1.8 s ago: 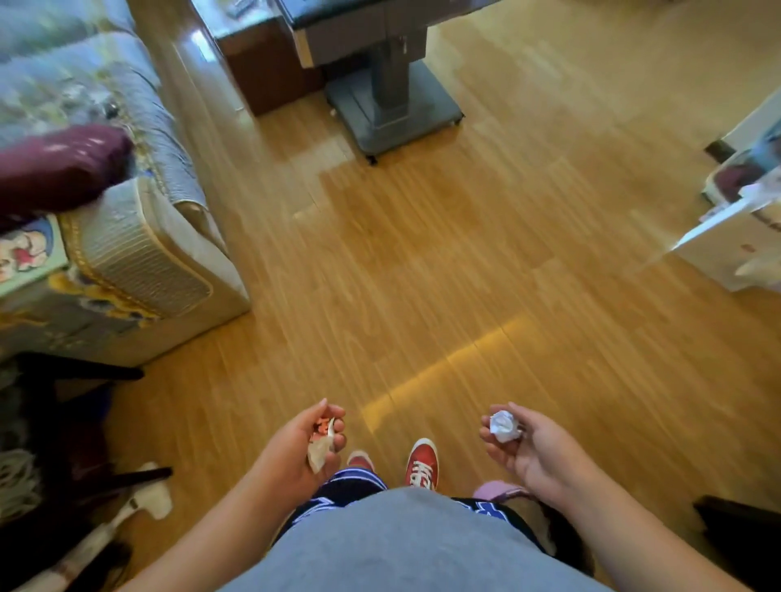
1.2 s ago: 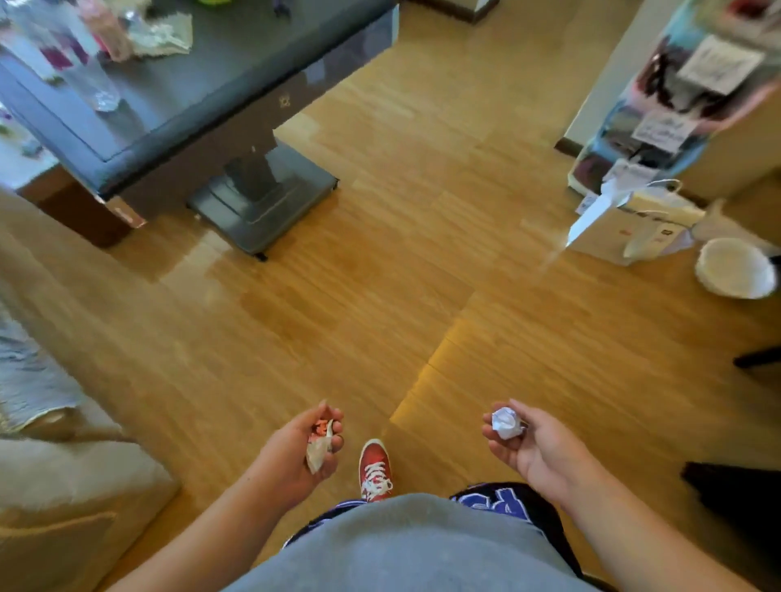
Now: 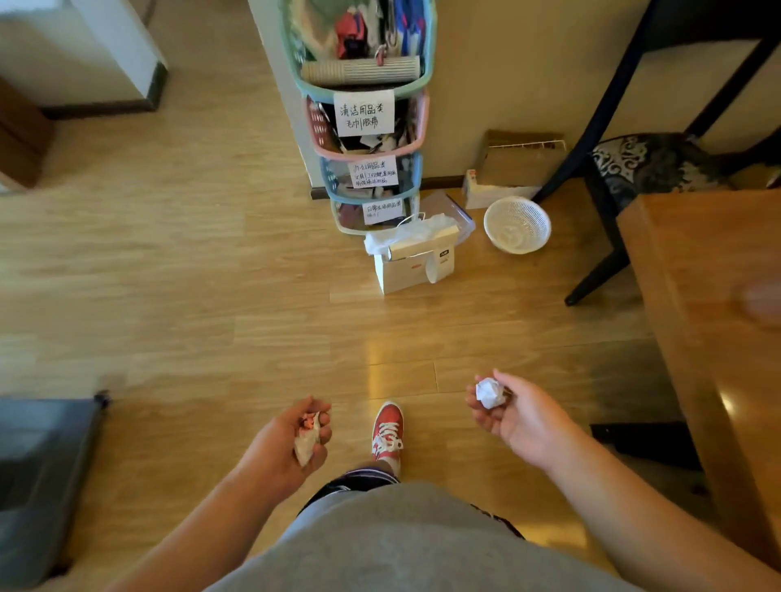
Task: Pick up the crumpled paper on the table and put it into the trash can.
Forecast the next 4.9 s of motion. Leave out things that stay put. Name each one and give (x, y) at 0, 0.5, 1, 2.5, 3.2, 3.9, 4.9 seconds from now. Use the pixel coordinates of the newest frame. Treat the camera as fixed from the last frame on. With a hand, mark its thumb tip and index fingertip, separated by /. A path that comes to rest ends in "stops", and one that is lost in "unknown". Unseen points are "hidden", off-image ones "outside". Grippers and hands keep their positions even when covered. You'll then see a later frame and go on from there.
crumpled paper with orange print: (306, 438) (502, 266) (631, 240) outside hidden hidden hidden
crumpled white paper ball: (491, 393) (638, 397) (767, 368) hidden hidden hidden hidden
left hand: (316, 398)/(328, 407) (525, 249)/(532, 259) (653, 226)/(662, 237) outside outside (718, 311)/(712, 309) (587, 457)/(577, 447)
right hand: (490, 373)/(473, 379) (647, 380)/(622, 376) (780, 356)/(754, 350) outside outside (743, 377)/(741, 372) (420, 567)/(407, 552)

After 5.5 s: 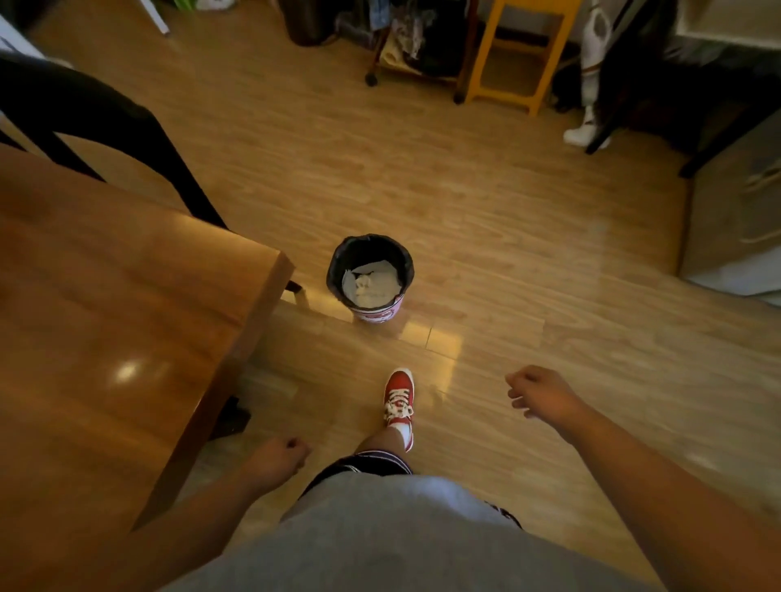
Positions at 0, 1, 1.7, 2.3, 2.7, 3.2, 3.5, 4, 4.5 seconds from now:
left hand: (308, 445)/(304, 461) (500, 157)/(490, 175) (380, 129)/(382, 134) (314, 23)/(320, 32) (283, 82)/(290, 85) (173, 43)/(182, 47) outside (49, 22)/(63, 30) outside
right hand: (507, 376)/(508, 390) (650, 232)/(658, 242) (497, 48)/(505, 53) outside outside outside outside outside outside

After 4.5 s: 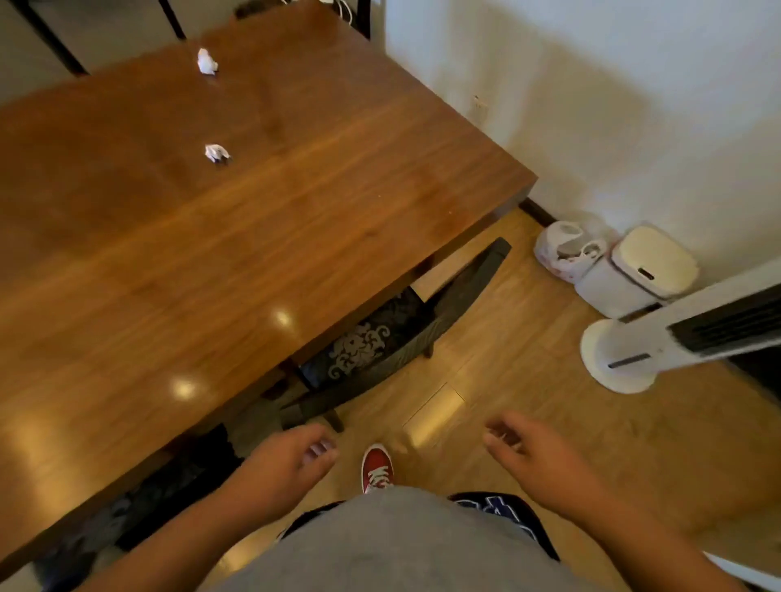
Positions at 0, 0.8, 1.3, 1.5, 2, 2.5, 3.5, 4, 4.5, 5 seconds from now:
crumpled white paper ball: (206, 61) (206, 61) (206, 61) (206, 61) (208, 68) (249, 107) (346, 163) (379, 274) (405, 364) (395, 567)
crumpled white paper wad: (216, 153) (216, 153) (216, 153) (216, 153) (216, 153) (216, 153) (256, 250) (288, 330) (340, 484) outside
left hand: (340, 451)/(339, 458) (304, 229)/(264, 220) (292, 190)/(262, 191) (294, 192)/(262, 191) (289, 189)/(260, 189) (287, 186)/(259, 186) (258, 183)/(253, 179) (277, 307)/(295, 309) (309, 463)/(328, 454) outside
right hand: (482, 438)/(478, 427) (330, 178)/(324, 174) (258, 102)/(254, 90) (228, 86)/(224, 62) (206, 74)/(203, 63) (245, 108)/(240, 101) (333, 165)/(331, 149) (364, 261)/(359, 276) (383, 360)/(380, 378) outside

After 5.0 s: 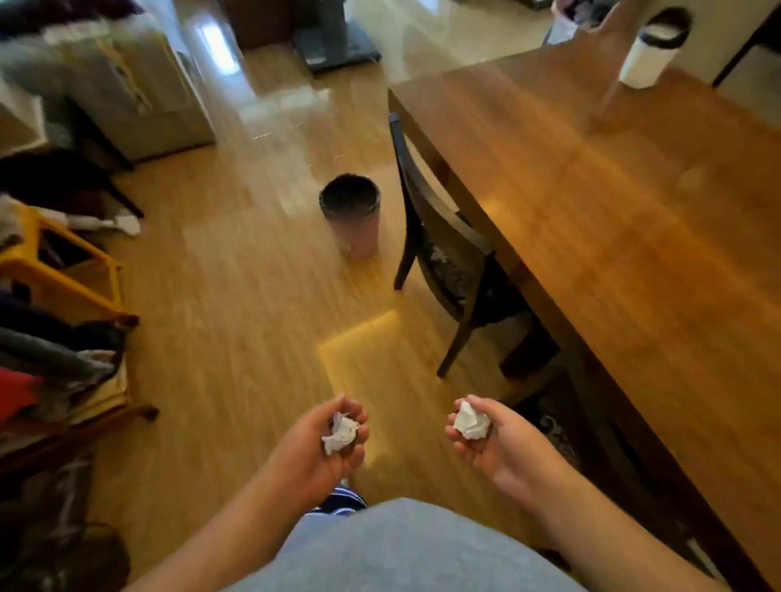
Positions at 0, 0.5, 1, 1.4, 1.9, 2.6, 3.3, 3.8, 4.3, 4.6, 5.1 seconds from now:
crumpled white paper ball: (471, 420) (259, 290) (290, 221) (286, 155) (230, 91) (290, 52) outside outside (422, 3) outside outside
crumpled white paper wad: (340, 432) (136, 364) (161, 233) (169, 161) (148, 132) (212, 26) outside outside outside outside outside
left hand: (350, 401)/(360, 411) (145, 340)/(151, 342) (163, 217)/(170, 217) (168, 150)/(177, 149) (150, 127)/(157, 125) (218, 21)/(220, 19) outside outside outside outside outside
right hand: (464, 399)/(449, 405) (253, 278)/(253, 289) (284, 214)/(286, 228) (280, 148)/(282, 163) (225, 88)/(225, 98) (290, 54)/(287, 60) outside outside/(356, 1) (426, 2)/(424, 13) outside outside/(503, 8)

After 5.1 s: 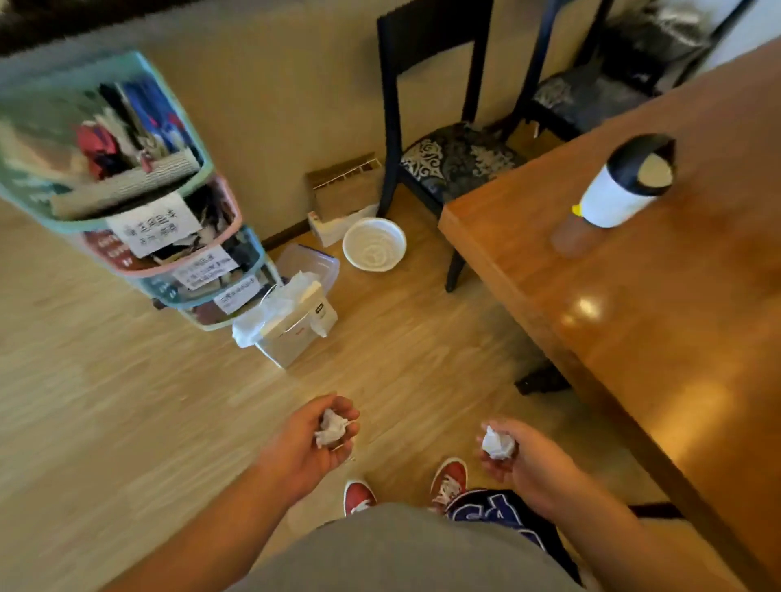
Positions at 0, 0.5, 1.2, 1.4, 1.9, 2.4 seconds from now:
crumpled white paper ball: (498, 443) (583, 355) outside outside (664, 146) hidden
crumpled white paper wad: (331, 428) (456, 290) (510, 176) (523, 156) (598, 135) hidden
left hand: (341, 399)/(349, 406) (468, 272)/(472, 280) (524, 164)/(528, 176) (538, 147)/(541, 158) (613, 150)/(612, 147) (678, 182)/(680, 169)
right hand: (486, 427)/(479, 429) (574, 342)/(566, 345) outside (777, 114)/outside (662, 208)/(669, 208) (655, 263)/(656, 262)

